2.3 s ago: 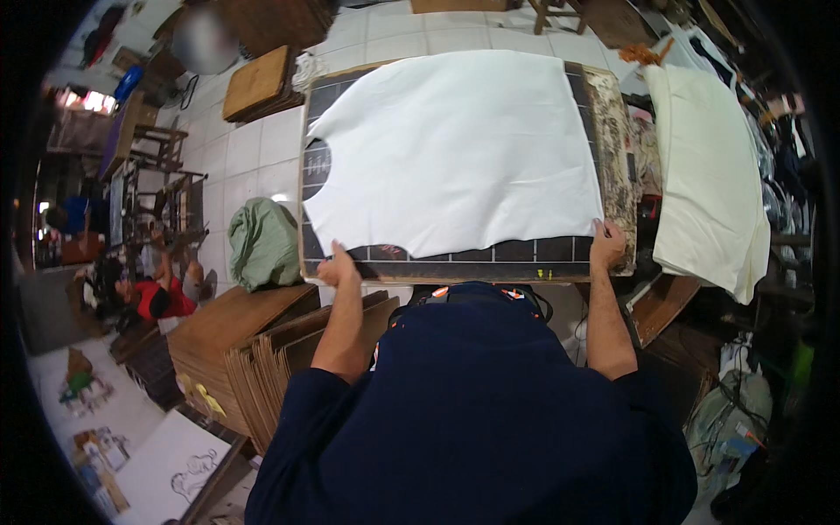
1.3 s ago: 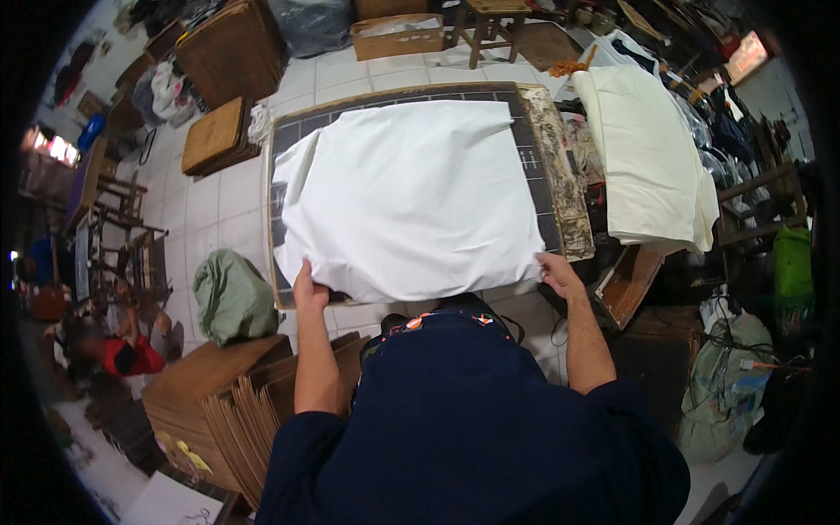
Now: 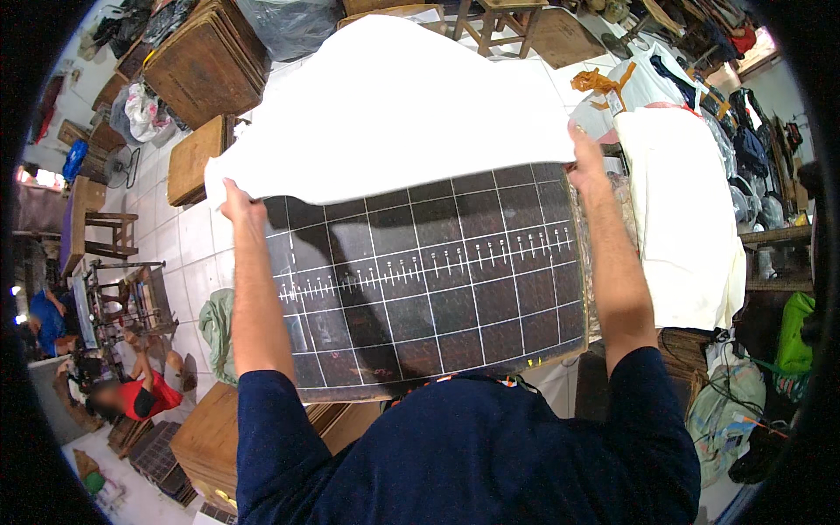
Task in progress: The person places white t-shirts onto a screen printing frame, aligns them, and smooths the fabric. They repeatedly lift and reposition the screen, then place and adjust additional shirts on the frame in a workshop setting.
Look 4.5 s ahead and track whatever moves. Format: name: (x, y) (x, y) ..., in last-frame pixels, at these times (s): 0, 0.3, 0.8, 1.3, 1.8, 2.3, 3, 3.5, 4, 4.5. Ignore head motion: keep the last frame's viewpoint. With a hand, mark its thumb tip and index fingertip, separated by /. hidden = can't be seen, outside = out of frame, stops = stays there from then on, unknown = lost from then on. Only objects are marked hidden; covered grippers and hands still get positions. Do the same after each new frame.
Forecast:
plain white t-shirt panel: (400, 115) (408, 187) (409, 230) (417, 247) (415, 270) (418, 270) (421, 274) (410, 278) stops
left hand: (225, 176)/(235, 175) (258, 240)/(262, 248) (269, 307)/(265, 307) (267, 338)/(267, 339) (261, 356)/(264, 356) (267, 362)/(269, 362) (270, 369)/(274, 368) (306, 370)/(317, 373) (316, 381)/(321, 381) (317, 384)/(320, 382)
right hand: (569, 121)/(560, 125) (551, 195)/(544, 199) (551, 275)/(545, 279) (543, 313)/(540, 317) (533, 336)/(533, 339) (540, 339)/(538, 339) (539, 346)/(538, 346) (543, 344)/(548, 347) stops

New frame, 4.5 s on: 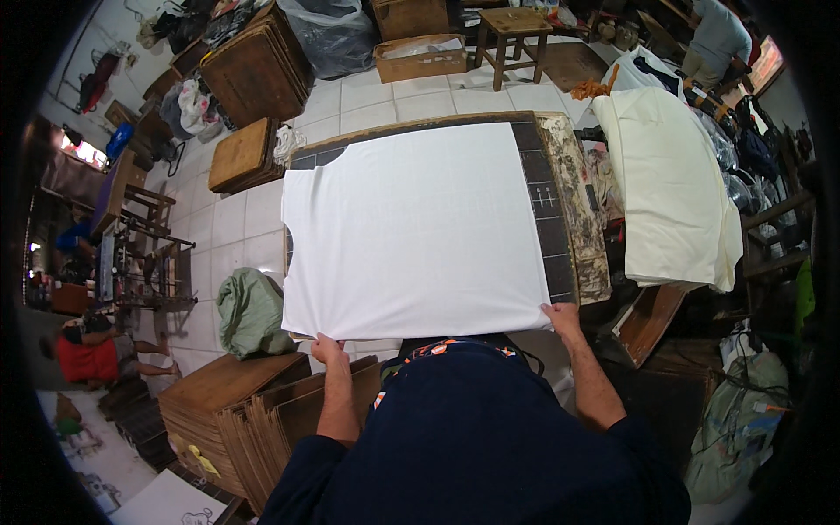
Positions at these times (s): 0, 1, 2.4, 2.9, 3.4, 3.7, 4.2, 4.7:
left hand: (318, 332)/(322, 333) (330, 330)/(337, 335) (368, 345)/(370, 346) (366, 345)/(367, 345) (372, 342)/(372, 344) (375, 352)/(375, 353) (281, 269)/(283, 273) (274, 215)/(278, 223)
right hand: (542, 306)/(544, 315) (541, 312)/(541, 321) (538, 330)/(535, 335) (542, 330)/(536, 339) (528, 324)/(537, 332) (498, 226)/(506, 204) (489, 158)/(498, 136) (491, 160)/(498, 136)

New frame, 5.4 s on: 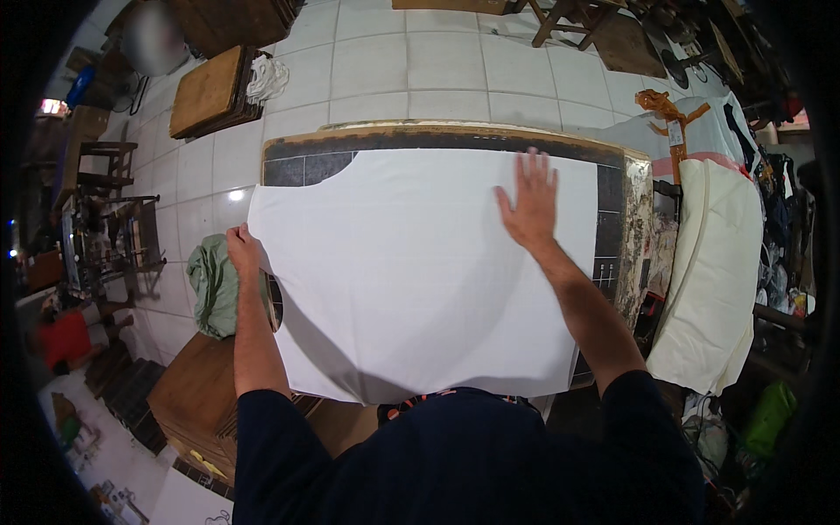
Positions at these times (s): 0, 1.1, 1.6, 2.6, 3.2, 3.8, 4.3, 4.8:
plain white t-shirt panel: (420, 269) (439, 265) (439, 265) (439, 265) (439, 265) (440, 264) (423, 260) (409, 284)
left hand: (242, 224)/(240, 230) (403, 182)/(383, 147) (374, 195)/(346, 163) (373, 196)/(354, 167) (470, 383)/(477, 355) (402, 343)/(379, 322) (272, 351)/(283, 347) (274, 362)/(274, 359)
right hand: (500, 190)/(522, 156) (564, 188)/(591, 169) (525, 170)/(559, 152) (545, 218)/(574, 199) (561, 368)/(594, 362) (557, 370)/(557, 370) (563, 370)/(563, 378) (394, 358)/(383, 338)

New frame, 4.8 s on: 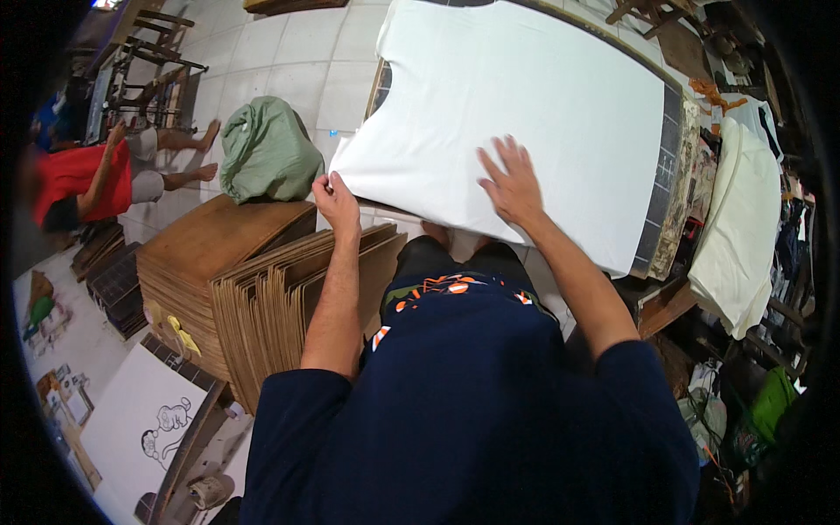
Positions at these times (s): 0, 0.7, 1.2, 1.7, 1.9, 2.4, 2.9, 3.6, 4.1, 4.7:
board with cartoon-printed shirt panel: (142, 427) (142, 427) (142, 427) (142, 427) (142, 427) (142, 427) (142, 427) (139, 430) (141, 482) (106, 333)
left hand: (335, 174)/(332, 177) (353, 186)/(349, 187) (358, 298)/(356, 297) (402, 353)/(401, 355) (409, 343)/(403, 345) (385, 340)/(383, 340) (216, 426)/(214, 425) (149, 442)/(161, 440) (165, 510)/(169, 507) (167, 455)/(161, 437)
right hand: (485, 181)/(483, 151) (379, 192)/(375, 161) (411, 98)/(434, 66) (395, 37)/(412, 12) (363, 30)/(365, 9) (421, 122)/(435, 92) (391, 188)/(390, 183) (481, 260)/(488, 255) (454, 255)/(460, 255) (266, 248)/(269, 252)

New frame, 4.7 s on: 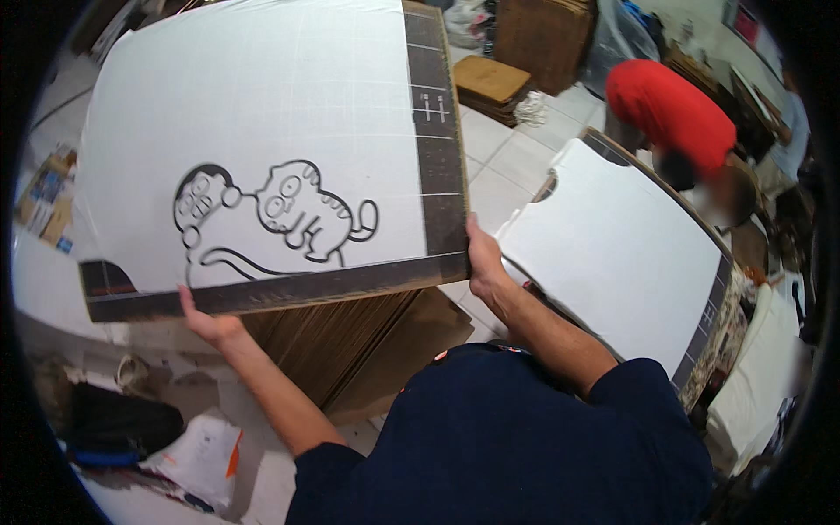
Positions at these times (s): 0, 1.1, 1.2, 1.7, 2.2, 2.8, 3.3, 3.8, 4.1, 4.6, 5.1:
board with cartoon-printed shirt panel: (269, 151) (441, 97) (471, 117) (564, 252) (570, 318) (541, 285) (521, 290) (512, 207) (530, 129) (337, 187) (176, 256)
left hand: (179, 286)/(187, 274) (412, 285)/(427, 285) (454, 349)/(453, 336) (365, 291)/(400, 285) (378, 314)/(416, 306) (353, 318)/(387, 305) (340, 313)/(374, 301) (379, 332)/(396, 343) (260, 274)/(236, 243) (227, 314)/(243, 311) (166, 359)/(179, 357)
right hand: (475, 210)/(453, 224) (576, 247)/(557, 240) (642, 233)/(614, 239) (794, 244)/(801, 279) (760, 258)/(769, 288) (772, 341)/(758, 334) (663, 384)/(653, 383) (783, 236)/(771, 232) unknown

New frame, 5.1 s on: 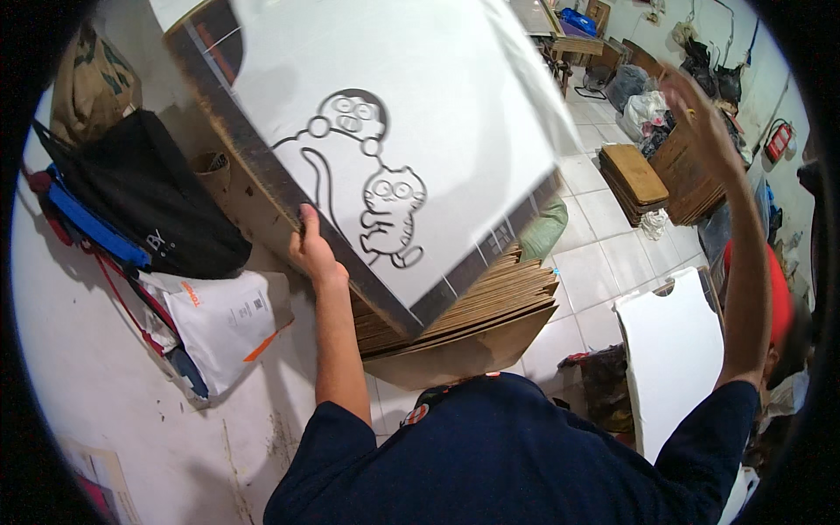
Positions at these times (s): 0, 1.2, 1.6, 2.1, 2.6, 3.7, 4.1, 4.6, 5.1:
board with cartoon-printed shirt panel: (381, 125) (366, 86) (514, 145) (723, 256) (710, 370) (582, 209) (547, 199) (349, 107) (313, 118)
left hand: (303, 205)/(315, 214) (315, 160)/(325, 167) (421, 163)/(430, 171) (586, 244)/(593, 272) (592, 242)/(581, 251) (423, 250)/(423, 229) (428, 255)/(410, 236) (256, 121)/(266, 141) (243, 118)/(241, 136)
right hand: (668, 97)/(661, 65) (575, 253)/(572, 247) (644, 236)/(616, 235) unknown

